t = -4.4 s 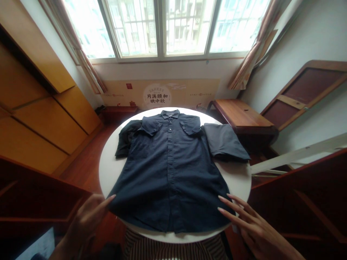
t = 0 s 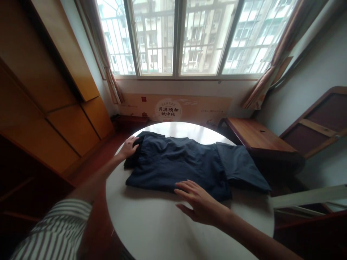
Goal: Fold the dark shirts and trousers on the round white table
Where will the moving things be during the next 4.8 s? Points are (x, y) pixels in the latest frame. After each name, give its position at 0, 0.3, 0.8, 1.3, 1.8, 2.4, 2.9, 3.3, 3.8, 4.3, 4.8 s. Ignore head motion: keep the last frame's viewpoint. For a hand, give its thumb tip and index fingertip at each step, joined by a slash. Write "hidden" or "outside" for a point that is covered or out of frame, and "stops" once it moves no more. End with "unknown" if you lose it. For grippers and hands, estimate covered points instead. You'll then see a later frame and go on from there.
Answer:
navy button-up shirt: (179, 168) (179, 168) (179, 168) (179, 168) (179, 167) (168, 189) (169, 189) (169, 191) (170, 187) stops
black folded garment: (139, 147) (142, 146) (148, 137) (153, 130) stops
left hand: (138, 146)/(140, 139) (150, 138)/(148, 134) unknown
right hand: (180, 206)/(175, 194) (167, 206)/(160, 192) (167, 206)/(160, 191) (169, 206)/(161, 191) (225, 195)/(210, 186) (214, 226)/(203, 211) (209, 164)/(207, 163) (212, 161)/(208, 161) (173, 162)/(173, 154) (192, 159)/(194, 152) (225, 238)/(206, 223)

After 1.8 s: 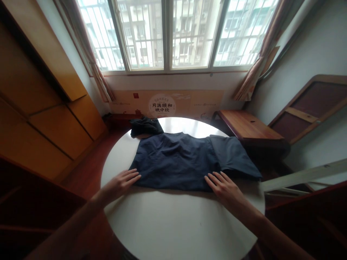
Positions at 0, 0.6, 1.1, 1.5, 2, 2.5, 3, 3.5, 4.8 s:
navy button-up shirt: (175, 162) (165, 185) (166, 185) (166, 186) (166, 183) (166, 183) (166, 181) (174, 165) (166, 180)
left hand: (131, 182)/(142, 177) (110, 197)/(120, 192) (135, 151)/(134, 151) (133, 150)/(132, 150) (162, 155)/(165, 149) (144, 152)/(145, 146) (106, 220)/(126, 211) (72, 151)/(75, 140) (148, 152)/(149, 146)
right hand: (220, 185)/(205, 178) (210, 216)/(199, 203) (203, 156)/(201, 156) (206, 153)/(203, 154) (168, 158)/(168, 150) (187, 153)/(188, 146) (221, 226)/(202, 213) (253, 151)/(251, 140) (168, 153)/(169, 146)

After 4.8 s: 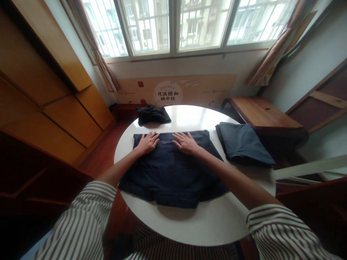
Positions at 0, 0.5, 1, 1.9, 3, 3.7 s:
navy button-up shirt: (173, 166) (175, 165) (175, 141) (176, 161) stops
left hand: (156, 140)/(157, 134) (143, 137)/(138, 135) (132, 116)/(130, 115) (143, 153)/(147, 153) (166, 131)/(168, 129) (150, 132)/(150, 128)
right hand: (176, 141)/(176, 134) (199, 132)/(203, 131) (212, 109)/(213, 106) (205, 154)/(194, 151) (178, 134)/(177, 130) (183, 134)/(184, 127)

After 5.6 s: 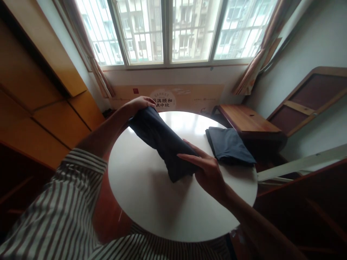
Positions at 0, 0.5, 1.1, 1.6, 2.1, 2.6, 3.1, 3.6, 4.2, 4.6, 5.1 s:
navy button-up shirt: (164, 141) (166, 160) (172, 160) (173, 160) (177, 125) (174, 163) (175, 164) stops
right hand: (195, 163)/(178, 157) (199, 159)/(194, 153) (200, 164)/(195, 150) (203, 155)/(199, 154) (208, 132)/(205, 129) (214, 188)/(201, 181) (196, 147)/(199, 143) (196, 143)/(194, 139) (199, 143)/(201, 147) (201, 141)/(199, 140) (214, 193)/(200, 178)

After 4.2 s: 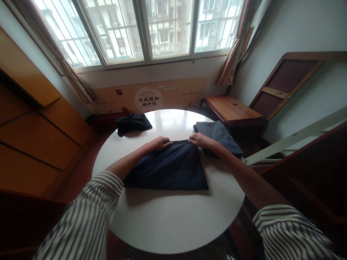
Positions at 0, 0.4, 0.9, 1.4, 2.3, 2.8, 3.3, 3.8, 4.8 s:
navy button-up shirt: (169, 165) (170, 165) (167, 165) (173, 167) (164, 164) (164, 165) (163, 168) stops
left hand: (172, 144)/(169, 147) (168, 142)/(167, 142) (138, 187)/(152, 175) (128, 147)/(131, 143) (146, 184)/(156, 177) (131, 188)/(141, 183) (148, 192)/(150, 184) (155, 157)/(157, 158) (158, 156)/(162, 149)
right hand: (188, 141)/(190, 145) (189, 138)/(188, 138) (208, 191)/(193, 178) (209, 127)/(206, 123) (200, 166)/(192, 162) (205, 174)/(196, 172) (175, 183)/(168, 168) (160, 158)/(157, 152) (153, 192)/(155, 168)

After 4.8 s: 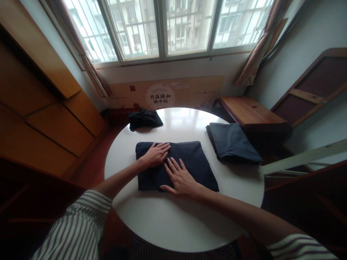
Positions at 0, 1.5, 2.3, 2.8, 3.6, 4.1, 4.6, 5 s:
left hand: (167, 153)/(171, 146) (148, 151)/(146, 147) (131, 170)/(143, 169) (164, 153)/(166, 146) (166, 148)/(167, 138) (164, 142)/(163, 147) (159, 142)/(159, 142) (162, 147)/(167, 144)
right hand: (161, 187)/(163, 164) (193, 150)/(192, 144) (212, 173)/(196, 170) (180, 154)/(177, 144) (182, 143)/(178, 144) (183, 141)/(185, 145) (186, 140)/(183, 136) (184, 147)/(179, 142)

